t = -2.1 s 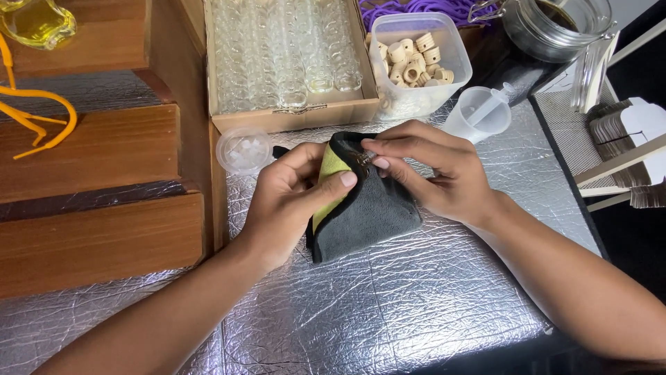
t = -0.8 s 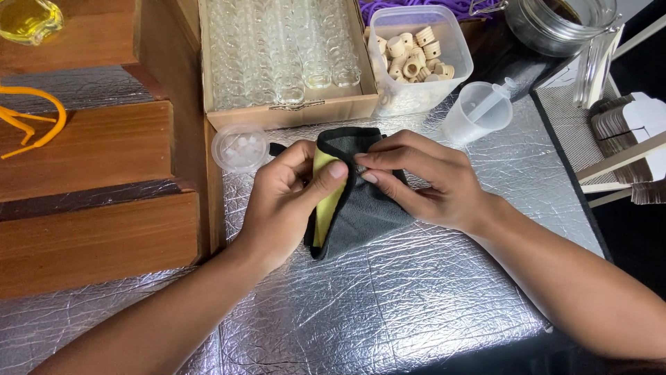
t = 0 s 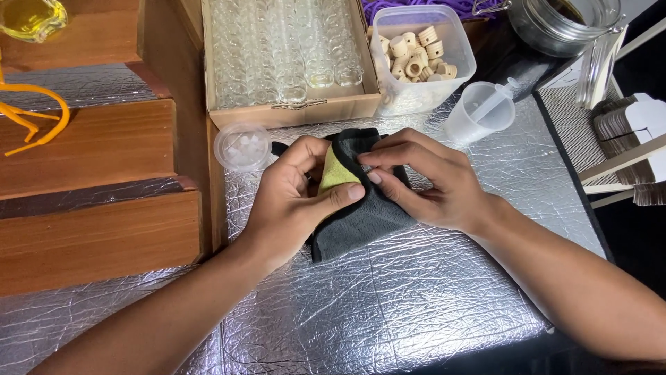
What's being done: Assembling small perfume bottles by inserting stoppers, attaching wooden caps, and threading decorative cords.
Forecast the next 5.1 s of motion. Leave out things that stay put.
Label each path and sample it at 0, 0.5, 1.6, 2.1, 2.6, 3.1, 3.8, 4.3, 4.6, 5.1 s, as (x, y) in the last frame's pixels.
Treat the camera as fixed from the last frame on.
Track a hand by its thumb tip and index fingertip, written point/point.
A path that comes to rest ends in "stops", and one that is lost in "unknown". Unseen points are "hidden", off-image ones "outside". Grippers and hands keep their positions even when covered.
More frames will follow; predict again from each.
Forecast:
small glass bottle of amber perfume: (362, 172) (351, 178) (355, 178) (361, 172) (353, 156) (353, 166) (364, 163) (359, 169) (360, 170) (349, 190)
left hand: (364, 189)/(348, 160) (321, 166)/(337, 166) (339, 163)/(351, 159) (355, 174)/(350, 163) (308, 146)/(336, 161) (333, 171)/(347, 161) (362, 185)/(354, 156) (348, 179)/(354, 152) (360, 182)/(363, 157) (339, 158)/(351, 150)
right hand: (369, 167)/(359, 156) (367, 171)/(358, 164) (365, 170)/(358, 165) (366, 169)/(360, 158) (377, 156)/(369, 145) (369, 162)/(361, 154) (368, 161)/(357, 152) (368, 160)/(360, 150) (366, 161)/(350, 158) (366, 181)/(363, 148)

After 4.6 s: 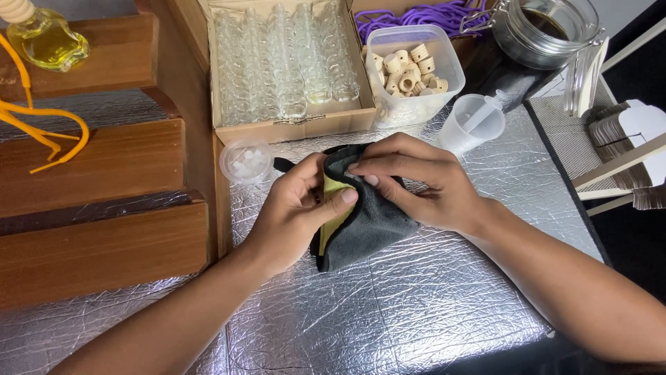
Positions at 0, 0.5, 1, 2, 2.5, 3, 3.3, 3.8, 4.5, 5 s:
grey and yellow cloth: (358, 211) (356, 207) (355, 210) (358, 211) (362, 211) (360, 199) (363, 209) (367, 211) (330, 281) (222, 347)
small glass bottle of amber perfume: (357, 180) (348, 200) (357, 203) (362, 176) (359, 180) (382, 148) (391, 139) (384, 140) (364, 153) (372, 149)
left hand: (357, 191)/(360, 168) (337, 169)/(349, 161) (350, 166)/(355, 170) (359, 190)/(363, 173) (349, 191)/(360, 174) (364, 212)/(356, 154) (342, 207)/(349, 169) (399, 272)/(411, 207) (346, 360)/(387, 319) outside
right hand: (362, 171)/(347, 169) (363, 190)/(360, 159) (357, 226)/(344, 170) (363, 199)/(360, 153) (370, 171)/(366, 160) (405, 128)/(393, 123) (414, 117)/(400, 112) (398, 132)/(393, 119) (371, 148)/(364, 128) (400, 136)/(386, 136)

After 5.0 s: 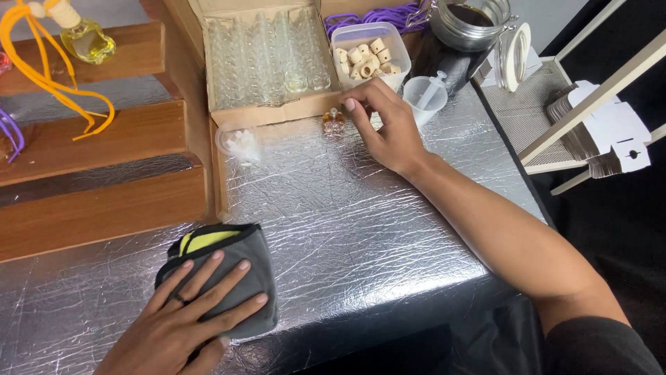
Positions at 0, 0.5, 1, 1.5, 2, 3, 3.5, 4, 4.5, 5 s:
grey and yellow cloth: (221, 281) (215, 265) stops
small glass bottle of amber perfume: (333, 121) (333, 121) (329, 112) (320, 129) (325, 142) (308, 130) (316, 135) (320, 144) (324, 145) (306, 126)
left hand: (220, 339)/(263, 298) (326, 185)/(338, 183) (315, 148)/(330, 142) (300, 123)/(306, 96) (316, 132)/(335, 113) (297, 123)/(309, 104) (308, 126)/(324, 108) (313, 137)/(330, 117) (315, 140)/(333, 123) (298, 126)/(309, 105)
right hand: (349, 103)/(340, 106) (364, 89)/(354, 91) (342, 102)/(339, 97) (328, 139)/(326, 131) (328, 148)/(320, 140) (339, 104)/(338, 119) (339, 102)/(339, 120) (364, 59)/(361, 78) (349, 49)/(348, 42) (345, 45)/(349, 37)

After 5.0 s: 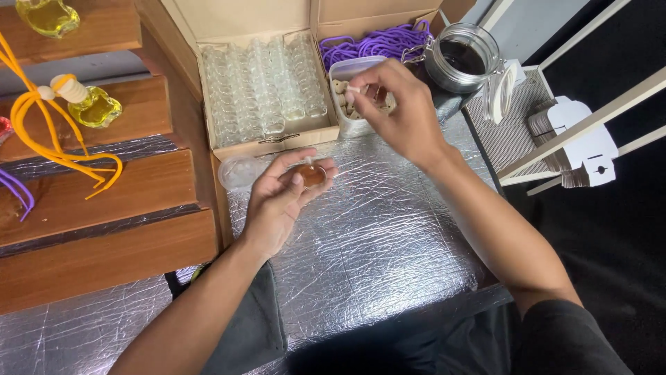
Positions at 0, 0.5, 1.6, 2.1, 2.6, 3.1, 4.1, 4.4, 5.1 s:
small glass bottle of amber perfume: (311, 174) (307, 170) (309, 175) (306, 172) (305, 173) (296, 167) (310, 176) (330, 201) (303, 170)
wooden cap: (352, 94) (338, 163) stops
purple cord: hidden hidden hidden hidden hidden (374, 62) (369, 105) (359, 130) (339, 189)
left hand: (306, 178)/(314, 154) (297, 170)/(307, 144) (302, 175)/(313, 150) (296, 174)/(305, 148) (293, 175)/(305, 150) (284, 167)/(294, 141) (297, 173)/(310, 147) (320, 195)/(341, 177) (292, 169)/(301, 142)
right hand: (348, 97)/(352, 90) (337, 168)/(339, 160) (370, 134)/(367, 132) (367, 26)/(373, 27) (372, 26)/(363, 32) (360, 108)/(356, 102) (361, 143)/(355, 141) (349, 182)/(349, 180) (349, 188)/(355, 190)

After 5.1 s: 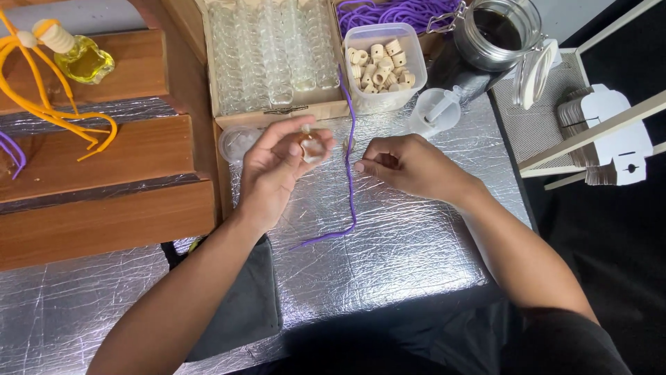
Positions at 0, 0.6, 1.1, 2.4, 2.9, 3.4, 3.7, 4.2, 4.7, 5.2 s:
small glass bottle of amber perfume: (311, 148) (322, 156) (333, 170) (315, 146) (308, 141) (319, 149) (348, 191) (353, 201) (348, 187) (343, 186)
purple cord: (350, 172) (355, 200) (361, 185) stops
left hand: (300, 146)/(312, 117) (312, 152)/(326, 126) (325, 161)/(344, 141) (304, 146)/(315, 118) (297, 142)/(308, 114) (307, 148)/(318, 121) (339, 185)/(362, 166) (343, 193)/(365, 178) (340, 181)/(360, 163) (334, 179)/(352, 160)
right hand: (360, 171)/(366, 173) (367, 206)/(358, 207) (372, 188)/(363, 182) (355, 150)/(352, 134) stops

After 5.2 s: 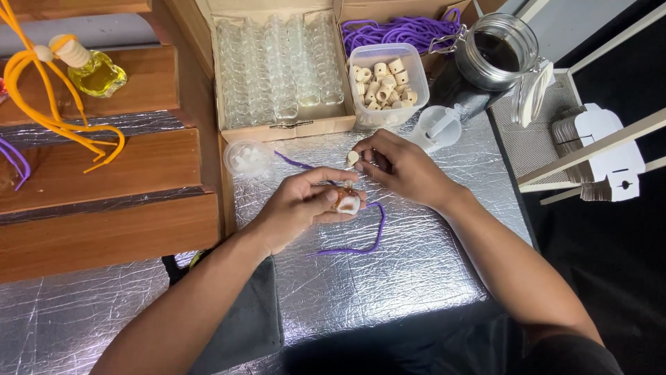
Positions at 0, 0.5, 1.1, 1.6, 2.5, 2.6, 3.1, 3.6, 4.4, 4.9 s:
small glass bottle of amber perfume: (347, 201) (346, 197) (349, 200) (339, 184) (324, 165) (316, 159) (329, 164) (326, 154) (329, 152) (332, 154)
wooden cap: (353, 157) (352, 157) (352, 158) (353, 157) (354, 157) (353, 157) (353, 172) (355, 173) (354, 174) (359, 173)
left hand: (338, 195)/(356, 176) (338, 192)/(357, 175) (341, 194)/(363, 177) (332, 178)/(351, 158) (315, 164)/(325, 137) (306, 160)/(315, 134) (318, 164)/(332, 136) (331, 163)/(334, 140) (329, 160)/(329, 142) (343, 187)/(353, 166)
right hand: (360, 165)/(354, 148) (359, 165)/(355, 148) (358, 166)/(354, 149) (360, 166)/(354, 148) (359, 165)/(355, 151) (359, 166)/(353, 149) (360, 179)/(352, 166) (359, 180)/(352, 167) (360, 179)/(353, 168) (361, 180)/(354, 173)

